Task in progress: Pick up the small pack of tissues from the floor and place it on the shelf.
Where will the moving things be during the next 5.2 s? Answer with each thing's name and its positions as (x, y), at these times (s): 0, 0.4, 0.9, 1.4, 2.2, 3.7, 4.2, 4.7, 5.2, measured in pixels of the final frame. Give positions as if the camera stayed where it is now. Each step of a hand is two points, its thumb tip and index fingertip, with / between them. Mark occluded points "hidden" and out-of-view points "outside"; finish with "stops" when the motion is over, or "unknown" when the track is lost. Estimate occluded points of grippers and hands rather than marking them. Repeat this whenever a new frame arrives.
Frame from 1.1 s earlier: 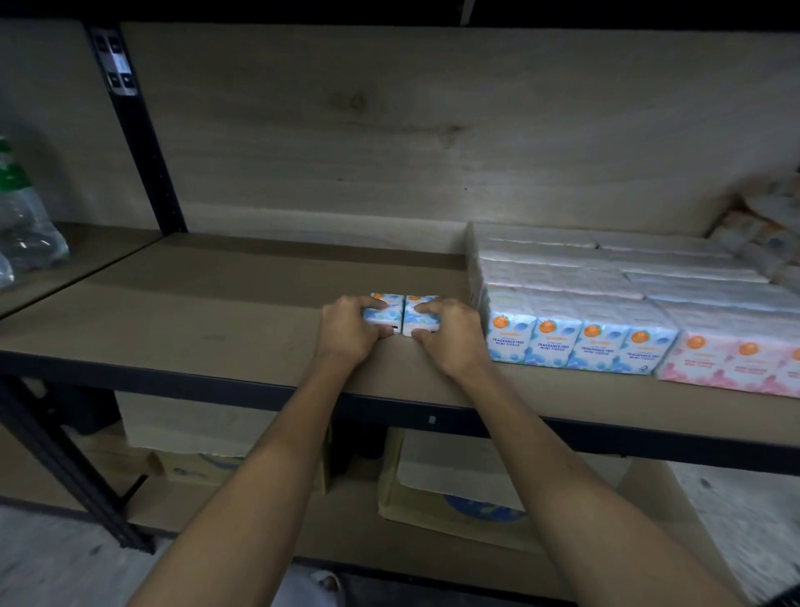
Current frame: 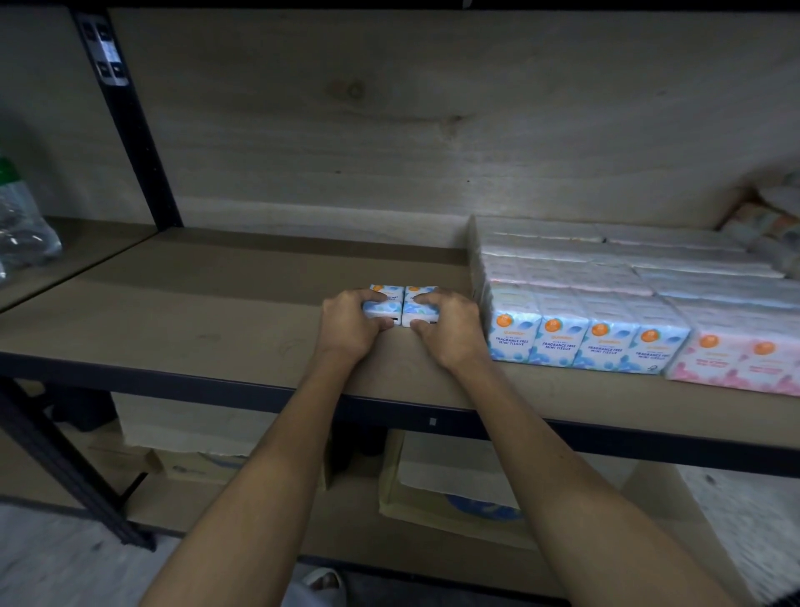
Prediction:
left hand: (394, 320)/(381, 295) (394, 319)/(381, 292) (381, 331)/(377, 306) (406, 457)/(408, 422) outside outside outside outside outside
right hand: (415, 319)/(421, 291) (412, 321)/(419, 291) (419, 343)/(425, 312) (466, 461)/(458, 424) outside outside outside outside outside

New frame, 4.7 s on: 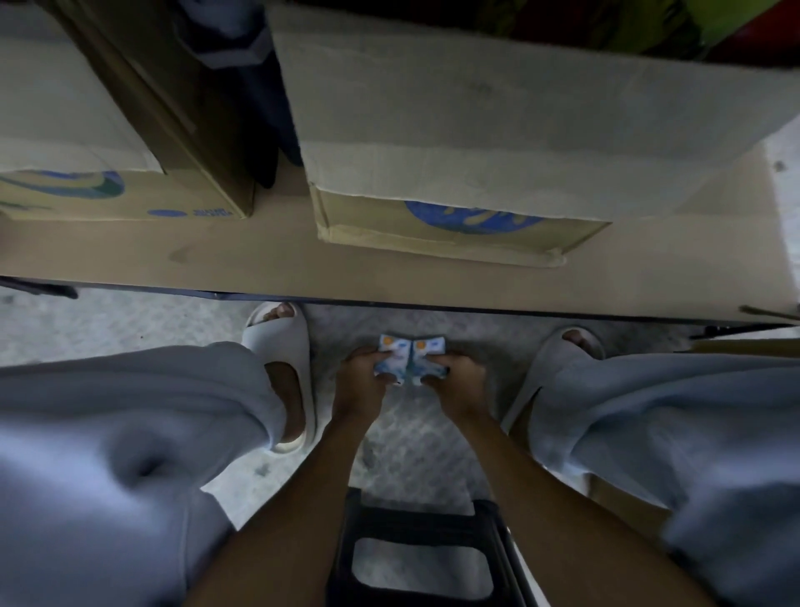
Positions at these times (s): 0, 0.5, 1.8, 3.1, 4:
small blue tissue pack: (394, 358) (370, 353) hidden hidden hidden
left hand: (394, 377)/(391, 353) (378, 373)/(367, 346) unknown

